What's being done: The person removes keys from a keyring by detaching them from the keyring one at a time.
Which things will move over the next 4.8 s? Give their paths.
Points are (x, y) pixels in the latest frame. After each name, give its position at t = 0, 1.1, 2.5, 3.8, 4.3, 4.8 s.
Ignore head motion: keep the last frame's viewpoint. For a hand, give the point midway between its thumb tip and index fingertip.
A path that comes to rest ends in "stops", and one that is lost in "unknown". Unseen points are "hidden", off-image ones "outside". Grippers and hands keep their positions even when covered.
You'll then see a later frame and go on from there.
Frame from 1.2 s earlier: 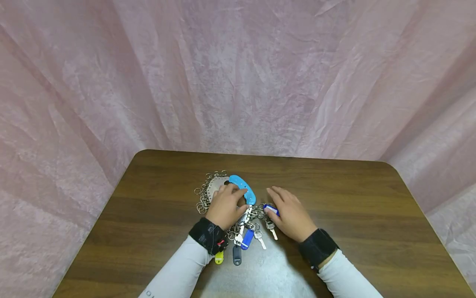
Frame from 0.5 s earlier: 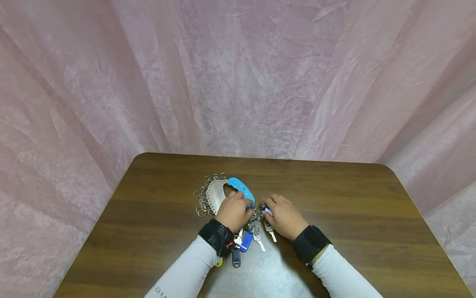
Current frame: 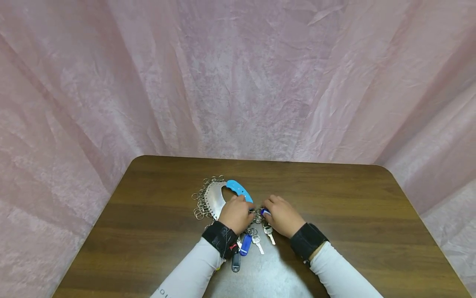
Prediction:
key with blue tag: (265, 213) (263, 215) (260, 216) (256, 219) stops

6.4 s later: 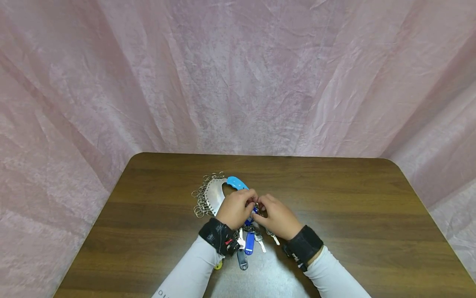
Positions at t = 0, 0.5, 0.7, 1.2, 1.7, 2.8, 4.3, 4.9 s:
key with blue tag: (253, 214) (255, 209) (256, 209) (257, 209) (257, 209) (262, 214) stops

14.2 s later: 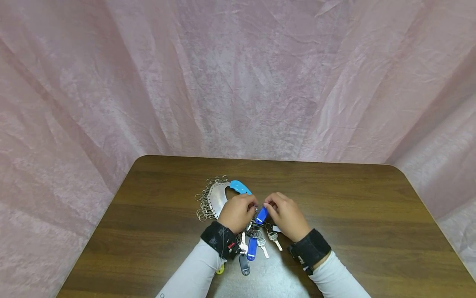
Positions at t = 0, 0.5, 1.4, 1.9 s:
key with blue tag: (262, 216) (265, 215) (283, 213) (300, 212)
right hand: (262, 205) (267, 203) (284, 201) (300, 201)

